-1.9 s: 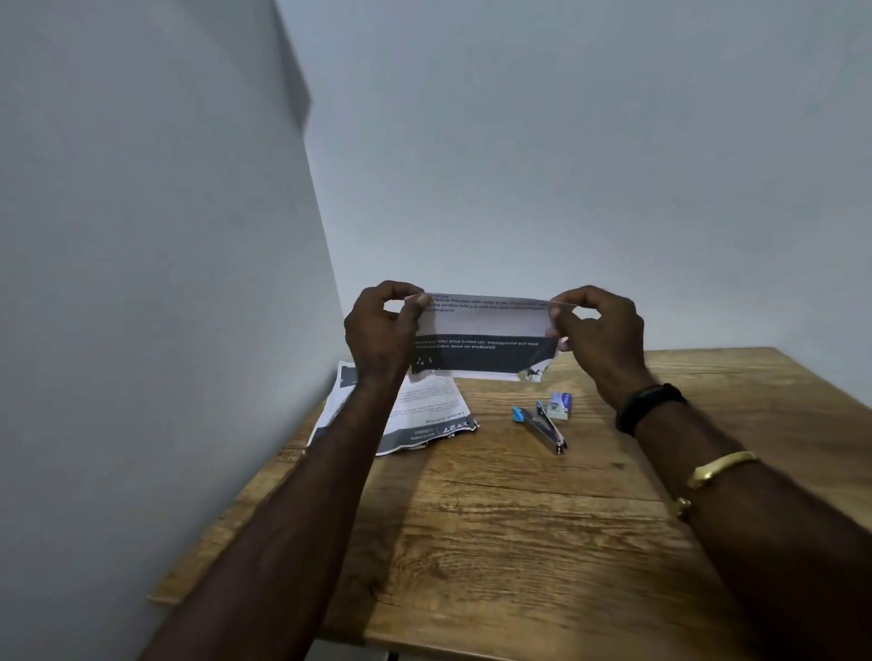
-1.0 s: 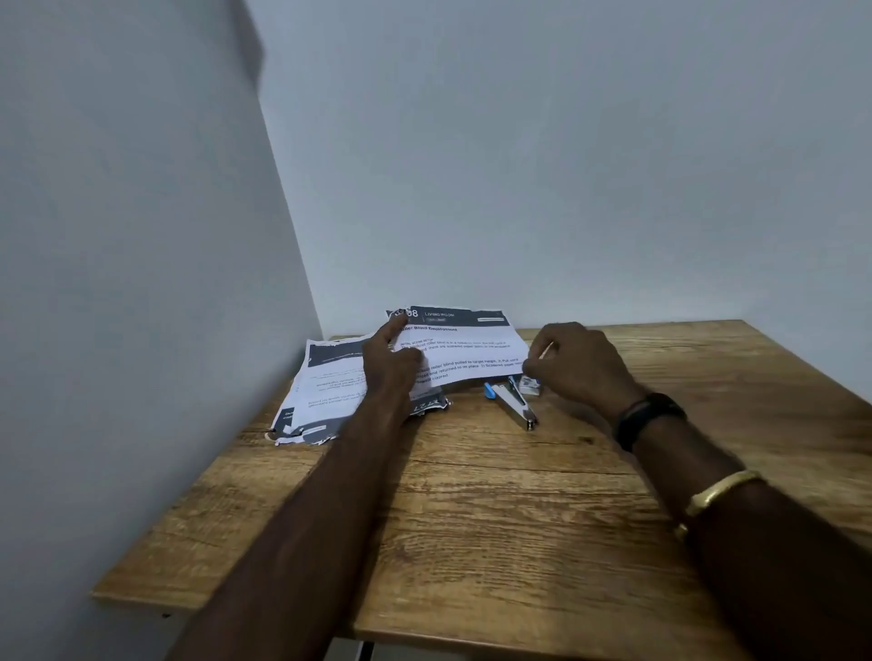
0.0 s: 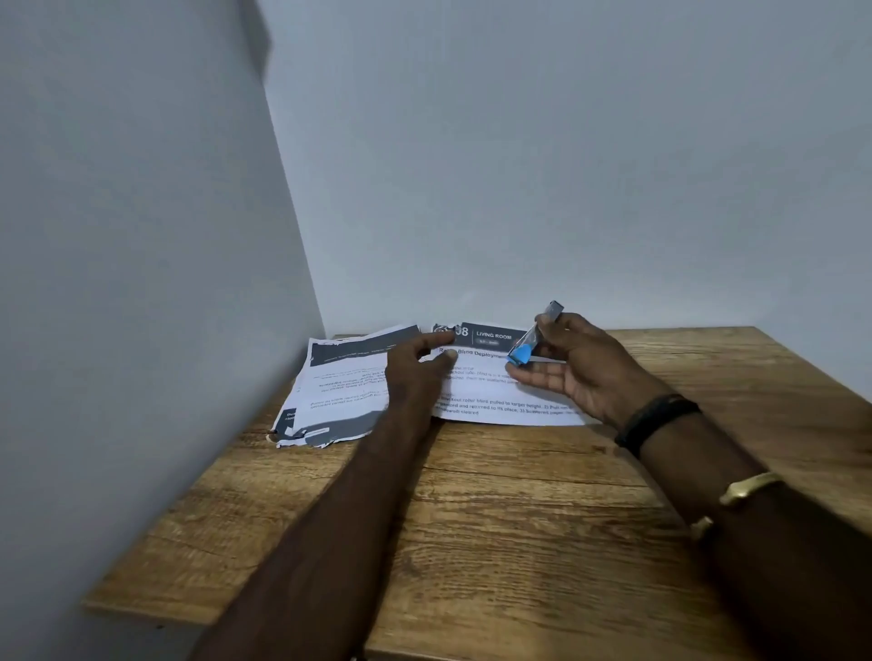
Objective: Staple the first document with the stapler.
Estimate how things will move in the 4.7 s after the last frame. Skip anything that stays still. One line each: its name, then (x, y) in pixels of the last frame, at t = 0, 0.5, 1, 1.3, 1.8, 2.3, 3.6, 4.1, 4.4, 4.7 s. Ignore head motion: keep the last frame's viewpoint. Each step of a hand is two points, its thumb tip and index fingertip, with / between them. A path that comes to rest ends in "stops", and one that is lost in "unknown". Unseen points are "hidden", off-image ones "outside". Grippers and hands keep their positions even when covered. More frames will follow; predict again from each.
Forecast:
printed document headed Living Room: (501, 382) (528, 397) (530, 400) (530, 400) (530, 399) (532, 401) (478, 322) (593, 311) (640, 327) (647, 350)
silver stapler with blue tips: (534, 335) (507, 308) (501, 310) (500, 309) (503, 309) (507, 310) (514, 413) stops
left hand: (455, 357)/(451, 338) (471, 362)/(472, 328) (481, 361)/(472, 326) (481, 359)/(470, 326) (479, 355)/(470, 322) (483, 357)/(475, 325) (431, 331)/(415, 310) (545, 346)/(530, 325) (600, 355)/(585, 334) (618, 369)/(596, 359)
right hand: (536, 323)/(533, 329) (500, 323)/(499, 298) (497, 322)/(494, 309) (494, 320)/(493, 307) (497, 321)/(499, 300) (500, 319)/(501, 305) (552, 322)/(551, 328) (663, 318)/(667, 305) (715, 340)/(717, 327) (714, 357)/(725, 346)

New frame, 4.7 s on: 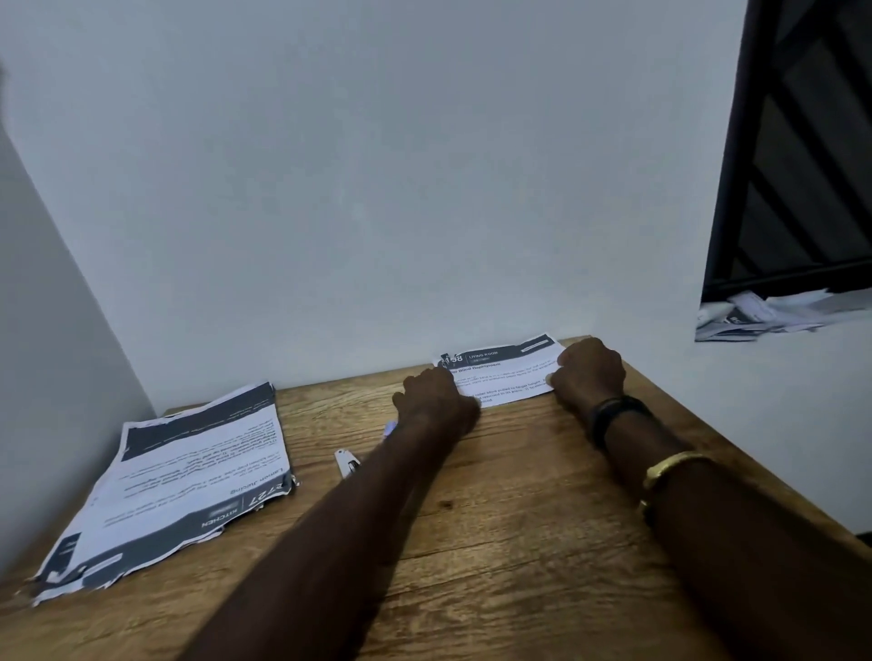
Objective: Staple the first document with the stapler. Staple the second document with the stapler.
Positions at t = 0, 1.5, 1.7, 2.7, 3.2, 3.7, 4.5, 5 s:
printed document headed 2727 Kitchen: (188, 478) (213, 469) (217, 466) (247, 401) (329, 385) (359, 396) (366, 441) (340, 376)
left hand: (471, 403)/(451, 395) (142, 479)/(129, 467) (141, 484)/(118, 476) (158, 435)/(152, 422) (238, 398)/(229, 384) (270, 399)/(263, 383) (303, 380)/(308, 380) (240, 369)/(238, 366)
right hand: (554, 374)/(563, 362) (257, 439)/(268, 431) (258, 441)/(283, 418) (315, 369)/(310, 357) (374, 360)/(369, 335) (400, 359)/(403, 338) (331, 378)/(329, 379) (406, 359)/(400, 357)

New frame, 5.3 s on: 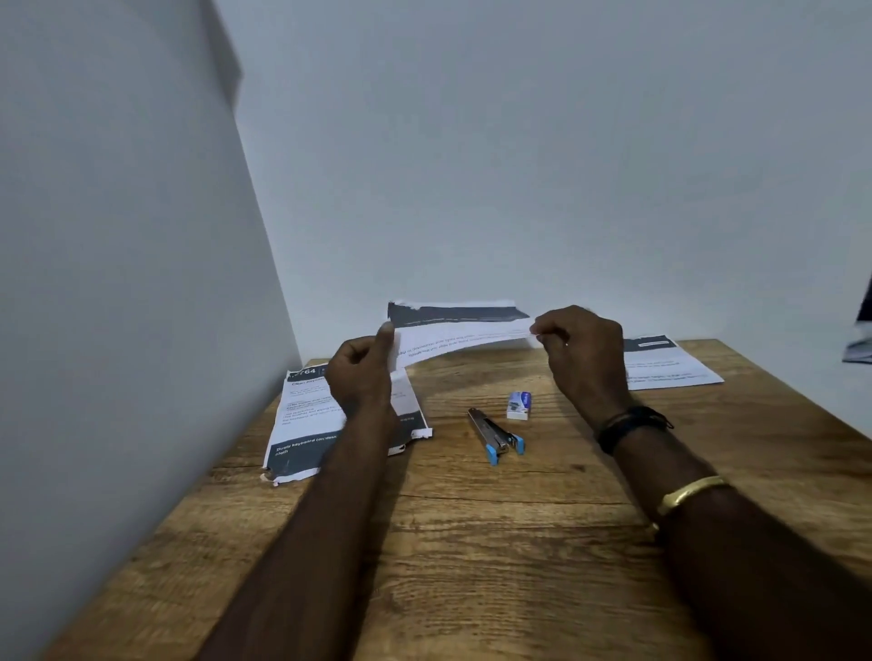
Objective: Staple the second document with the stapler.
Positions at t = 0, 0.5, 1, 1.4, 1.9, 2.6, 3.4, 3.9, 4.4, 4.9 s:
printed document headed 2727 Kitchen: (458, 330) (462, 379) (462, 379) (464, 379) (525, 413) (538, 425) (539, 426) (457, 358) (446, 354) (473, 356)
silver stapler with blue tips: (493, 433) (493, 433) (489, 433) (488, 415) (510, 324) (501, 330) (504, 323) (491, 377) (487, 432) (494, 423)
left hand: (389, 328)/(386, 344) (416, 393)/(406, 357) (419, 390)/(405, 355) (418, 394)/(411, 352) (460, 383)/(465, 358) (470, 385)/(478, 362) (471, 384)/(477, 365) (430, 369)/(405, 338) (424, 363)/(395, 335) (442, 365)/(424, 341)
right hand: (553, 331)/(538, 330) (536, 375)/(518, 373) (482, 455)/(501, 429) (485, 402)/(489, 409) (498, 340)/(503, 327) (494, 351)/(495, 329) (492, 341)/(498, 327) (478, 395)/(505, 393) (475, 449)/(499, 427) (529, 363)/(537, 368)

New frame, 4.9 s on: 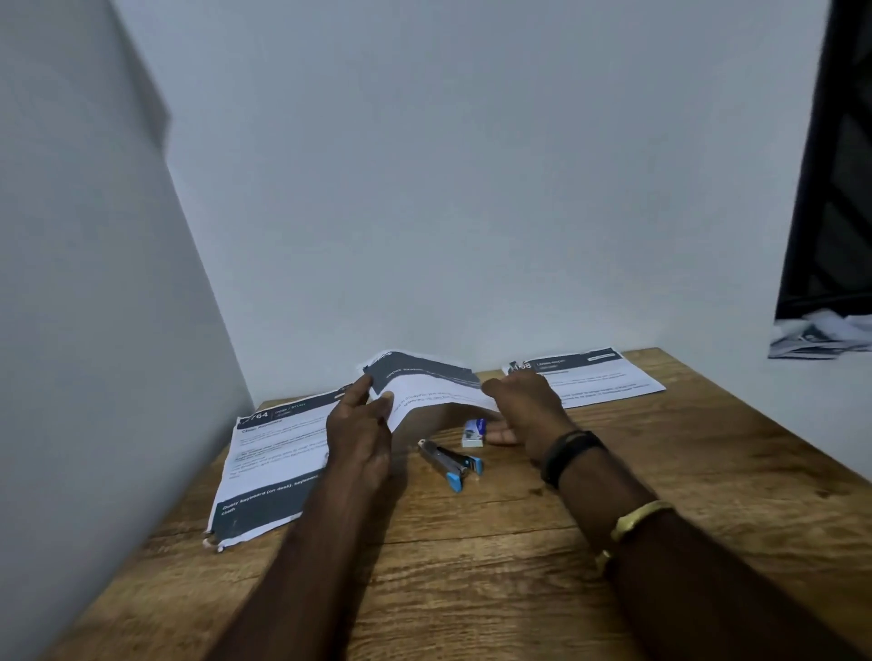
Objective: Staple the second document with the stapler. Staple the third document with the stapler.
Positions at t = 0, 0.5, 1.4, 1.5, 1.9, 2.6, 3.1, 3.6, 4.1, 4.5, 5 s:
printed document headed 2727 Kitchen: (429, 386) (477, 364) (573, 374) (572, 375) (573, 373) (583, 375) stops
printed document headed 2764: (279, 462) (279, 462) (279, 462) (279, 462) (279, 462) (279, 462) (310, 457) (312, 458) (349, 427) (376, 420) (394, 445)
left hand: (395, 400)/(377, 376) (432, 388)/(415, 379) (530, 396)/(533, 388) (529, 399)/(533, 396) (544, 373)/(542, 371) (344, 382)/(346, 388) (250, 462)/(244, 452) (233, 459)/(239, 436) (282, 440)/(276, 430) (301, 428)/(295, 418) (329, 407)/(325, 408)
right hand: (482, 389)/(490, 394) (538, 368)/(547, 357) (630, 379)/(641, 374) (631, 380)/(641, 373) (615, 371)/(623, 358) (409, 394)/(401, 400) (353, 430)/(367, 414) (364, 419)/(369, 406) (410, 399)/(389, 381) (432, 388)/(424, 373) (414, 388)/(408, 374)

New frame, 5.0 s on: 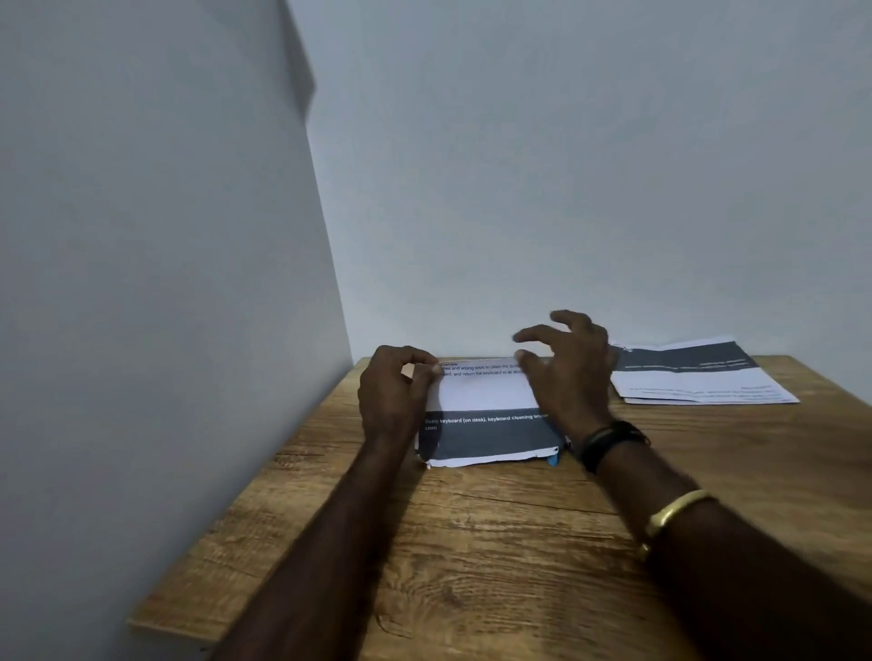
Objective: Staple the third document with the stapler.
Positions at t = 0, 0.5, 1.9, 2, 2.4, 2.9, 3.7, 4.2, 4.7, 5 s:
printed document headed 2764: (490, 410) (501, 413) (481, 342) (488, 349) (487, 379) (490, 381) (551, 428) (554, 436) (557, 439) (533, 390)
silver stapler with blue tips: (553, 459) (553, 459) (553, 459) (553, 459) (547, 443) (531, 432) (544, 328) (532, 332) (537, 328) (539, 317)
left hand: (438, 364)/(435, 364) (457, 363)/(454, 362) (424, 346)/(421, 348) (444, 363)/(437, 349) (449, 377)/(433, 357) (445, 381)/(434, 355) (496, 381)/(511, 372) (497, 383)/(516, 374) (502, 380)/(515, 373) (481, 373)/(480, 347)
right hand: (519, 358)/(515, 344) (477, 365)/(473, 362) (563, 344)/(558, 339) (567, 350)/(560, 348) (518, 435)/(545, 427) (529, 429)/(536, 428) (535, 345)/(536, 328) (530, 350)/(526, 334) (531, 345)/(529, 333) (529, 328)/(537, 315)

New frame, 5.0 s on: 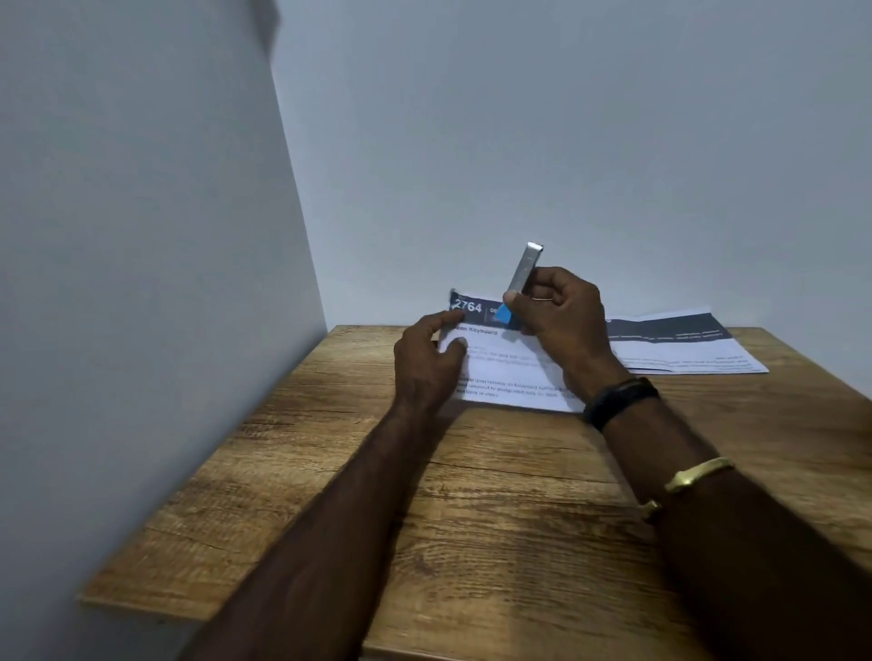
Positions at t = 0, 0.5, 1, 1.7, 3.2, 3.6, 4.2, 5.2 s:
printed document headed 2764: (511, 358) (443, 334) (459, 328) (596, 305) (674, 343) stops
silver stapler with blue tips: (519, 282) (494, 397) (503, 407) (503, 407) (503, 407) (499, 411) (532, 415) (531, 417)
small purple and white staple box: (542, 383) (542, 383) (542, 383) (542, 383) (542, 383) (535, 379) (551, 395) (560, 408)
left hand: (458, 340)/(457, 314) (426, 339)/(398, 308) (436, 333)/(416, 306) (544, 332)/(515, 303) (506, 357)/(495, 348) (502, 383)/(482, 369) (537, 394)/(516, 387) (529, 335)/(501, 285)
right hand: (509, 294)/(517, 280) (486, 409)/(510, 390) (544, 328)/(539, 335) (652, 316)/(667, 304) (532, 365)/(543, 352) (532, 389)/(530, 370) (552, 414)/(542, 396) (550, 340)/(567, 298)

